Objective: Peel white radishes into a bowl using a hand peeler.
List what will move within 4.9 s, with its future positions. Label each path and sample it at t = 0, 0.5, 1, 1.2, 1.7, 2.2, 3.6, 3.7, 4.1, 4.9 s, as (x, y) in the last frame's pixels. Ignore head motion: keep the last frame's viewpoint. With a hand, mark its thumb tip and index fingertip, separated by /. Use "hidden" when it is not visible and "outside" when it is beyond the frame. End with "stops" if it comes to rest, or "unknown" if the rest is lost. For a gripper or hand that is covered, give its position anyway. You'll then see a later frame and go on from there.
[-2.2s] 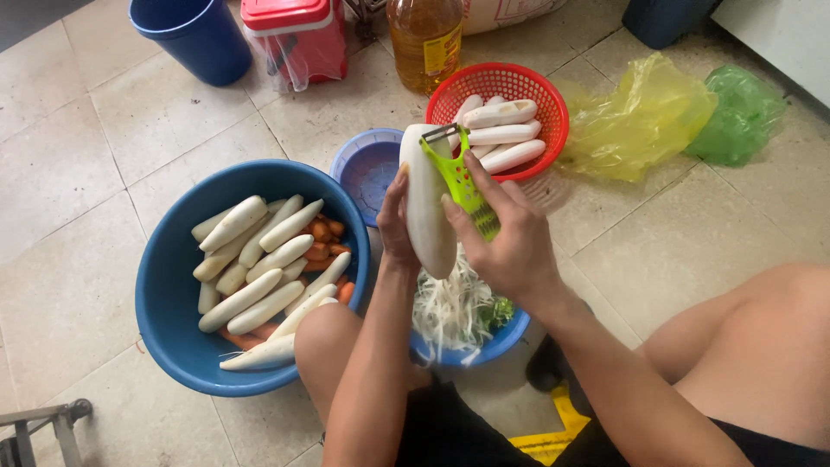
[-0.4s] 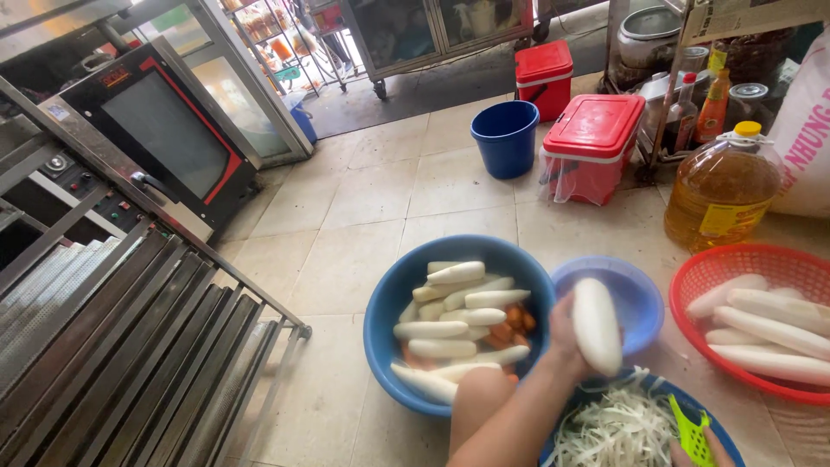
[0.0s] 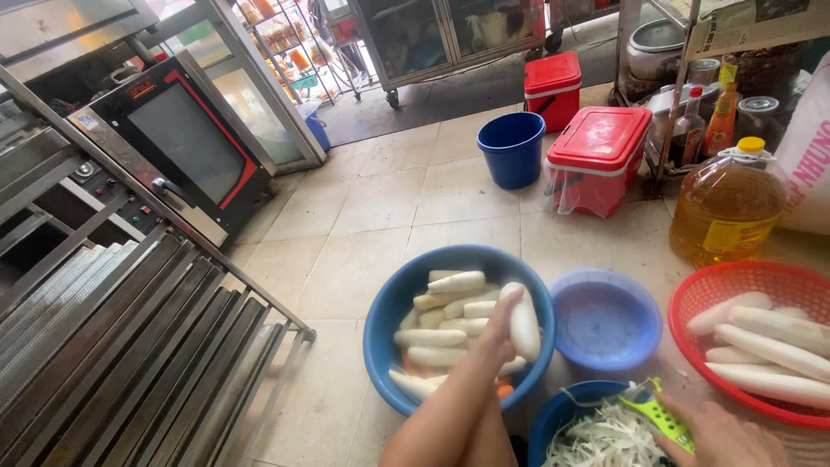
green hand peeler: (659, 418) (642, 419) (639, 428) (640, 431) (637, 433) (639, 411) (665, 405) (665, 407) (674, 414) (698, 406)
short white radish: (521, 320) (528, 320) (536, 324) (538, 325) (508, 323) (505, 317) (501, 326) (503, 320) (502, 317) (508, 321)
left hand: (521, 285)/(540, 303) (523, 291)/(536, 304) (525, 299)/(541, 311) (526, 304)/(542, 315) (494, 307)/(515, 322) (505, 296)/(515, 309) (514, 306)/(519, 320) (513, 303)/(517, 319) (510, 300)/(514, 314) (527, 310)/(531, 323)
right hand: (662, 437)/(662, 390) (659, 452)/(644, 404) (653, 459)/(642, 409) (651, 461)/(653, 418) (635, 461)/(650, 431) (646, 441)/(643, 400) (667, 427)/(673, 392) (667, 429)/(670, 391) (676, 437)/(673, 389) (706, 437)/(702, 390)

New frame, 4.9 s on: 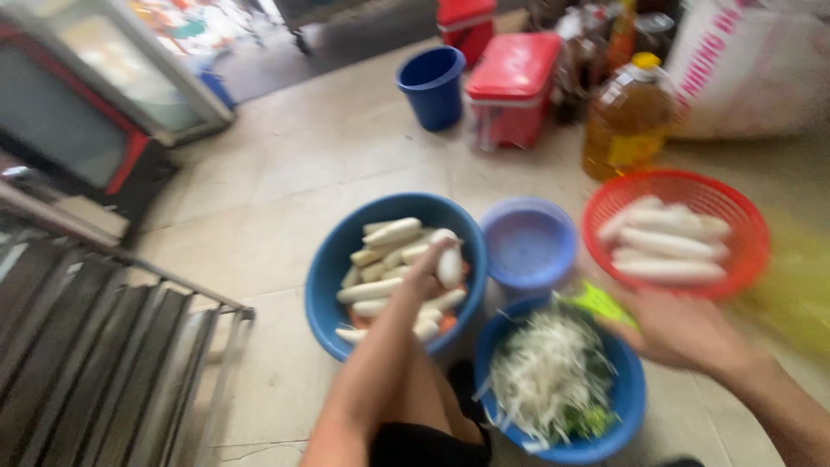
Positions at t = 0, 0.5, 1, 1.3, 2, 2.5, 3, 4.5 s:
green hand peeler: (600, 305) outside outside (818, 298) (691, 302) (645, 328) (525, 329) (540, 282)
short white radish: (447, 258) (607, 269) (679, 269) stops
long tapered white radish: (354, 336) (354, 336) (354, 336) (354, 336) (359, 331) (362, 327) (394, 232) (517, 283)
left hand: (457, 244)/(463, 255) (637, 270)/(622, 271) (564, 282)/(558, 287) (537, 419)/(513, 396) (446, 278)/(450, 270) (367, 326)/(373, 320) (374, 203)/(407, 211) (508, 233)/(536, 229)
right hand: (606, 330)/(605, 290) outside outside (798, 317)/(800, 271) (687, 329)/(687, 279) (650, 351)/(649, 312) (523, 356)/(538, 315) (517, 298)/(519, 303)

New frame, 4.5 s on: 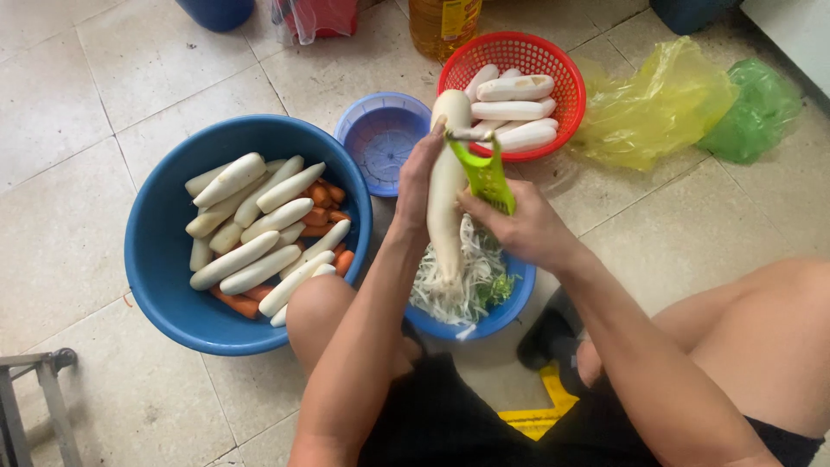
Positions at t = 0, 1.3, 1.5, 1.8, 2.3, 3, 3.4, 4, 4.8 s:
green hand peeler: (484, 173) (481, 132) (480, 128) (460, 206) (485, 201) (460, 189) (489, 230) (484, 166) (495, 131)
long tapered white radish: (447, 185) (453, 177) (447, 177) (419, 158) (414, 139) (416, 155) (397, 138) (458, 169) (475, 172)
left hand: (426, 131)/(449, 119) (416, 134)/(443, 110) (412, 135)/(441, 114) (392, 122)/(421, 97) (368, 107)/(409, 95) (394, 113)/(423, 98) (348, 103)/(391, 97) (428, 125)/(447, 110) (437, 130)/(450, 104)
right hand: (467, 198)/(465, 204) (470, 163)/(492, 106) (469, 157)/(488, 103) (459, 236)/(470, 180) (483, 233)/(491, 174) (456, 225)/(469, 167) (486, 265)/(496, 210) (475, 201)/(494, 143) (483, 163)/(508, 105)

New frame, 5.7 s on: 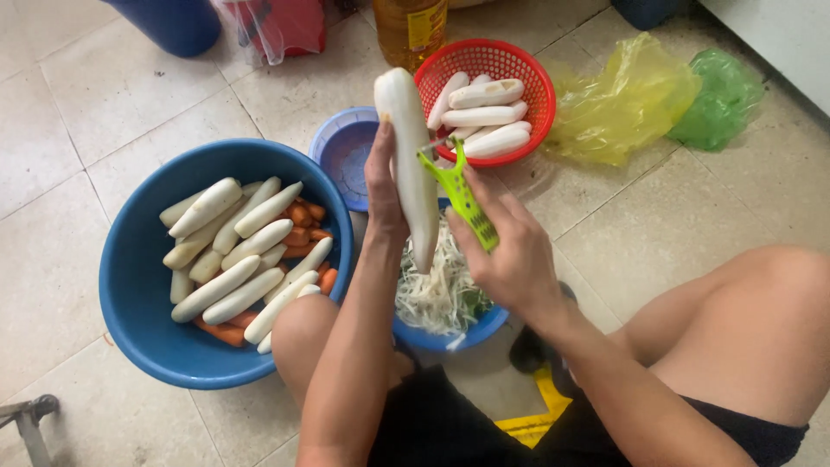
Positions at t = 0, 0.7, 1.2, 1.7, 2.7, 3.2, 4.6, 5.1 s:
green hand peeler: (459, 192) (456, 291) (455, 152) (452, 292) (475, 284) (449, 140) (450, 171) (467, 237)
long tapered white radish: (411, 166) (378, 148) (425, 187) (376, 150) (371, 151) (421, 188) (417, 180) (385, 157)
left hand: (376, 124)/(418, 123) (348, 114)/(373, 101) (401, 148)/(425, 132) (342, 117)/(373, 110) (328, 121)/(370, 109) (395, 148)/(428, 138) (399, 144)/(422, 130) (340, 120)/(395, 115)
right hand: (454, 221)/(469, 167) (456, 314)/(461, 258) (448, 185)/(465, 128) (452, 317)/(455, 264) (468, 310)/(474, 256) (442, 171)/(460, 112) (443, 208)/(459, 149) (461, 262)/(471, 207)

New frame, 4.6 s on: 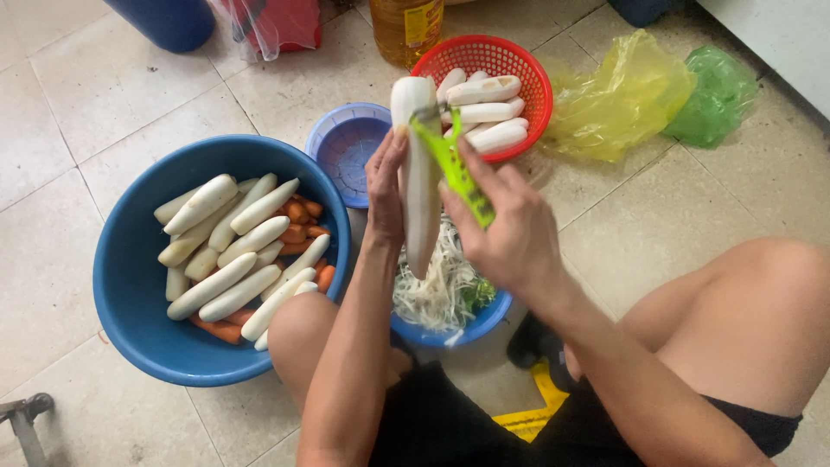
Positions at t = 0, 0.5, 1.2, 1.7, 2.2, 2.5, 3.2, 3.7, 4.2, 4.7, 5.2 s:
green hand peeler: (451, 165) (468, 231) (446, 249) (468, 195) (448, 206) (463, 289) (480, 193) (464, 151) (471, 286) (456, 232) (451, 152)
long tapered white radish: (418, 174) (386, 151) (392, 159) (411, 175) (411, 178) (378, 157) (405, 179) (426, 194) (382, 155) (394, 166) (418, 193)
left hand: (400, 137)/(423, 124) (340, 113)/(395, 108) (365, 122)/(391, 107) (375, 128)/(416, 124) (387, 136)/(416, 123) (328, 119)/(373, 114) (370, 132)/(401, 119) (407, 151)/(436, 139) (332, 116)/(378, 106) (346, 118)/(392, 112) (392, 137)/(422, 123)
right hand: (445, 202)/(460, 142) (462, 256)/(472, 201) (443, 277)/(451, 222) (458, 222)/(471, 164) (444, 239)/(457, 183) (462, 321)/(469, 268) (470, 220)/(489, 167) (456, 178)/(474, 122) (468, 319)/(475, 263) (453, 265)/(466, 208) (445, 184)/(465, 127)

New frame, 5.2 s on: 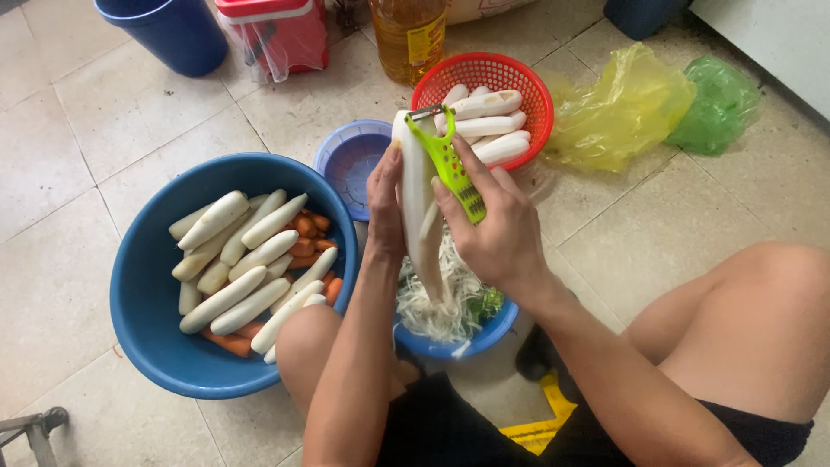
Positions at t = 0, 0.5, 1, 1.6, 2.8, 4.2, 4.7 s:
green hand peeler: (446, 162) (446, 272) (464, 260) (446, 165) (443, 172) (466, 322) (522, 231)
long tapered white radish: (418, 202) (387, 168) (381, 174) (419, 201) (419, 207) (388, 180) (405, 205)
left hand: (390, 149)/(420, 135) (356, 135)/(382, 123) (333, 131)/(374, 128) (395, 153)/(420, 139) (390, 154)/(417, 135) (352, 129)/(388, 126) (358, 163)/(399, 167)
right hand: (441, 192)/(459, 138) (445, 296)/(455, 241) (459, 289)/(467, 234) (439, 195)/(456, 139) (436, 206)/(455, 153) (464, 344)/(469, 292) (512, 260)/(520, 215)

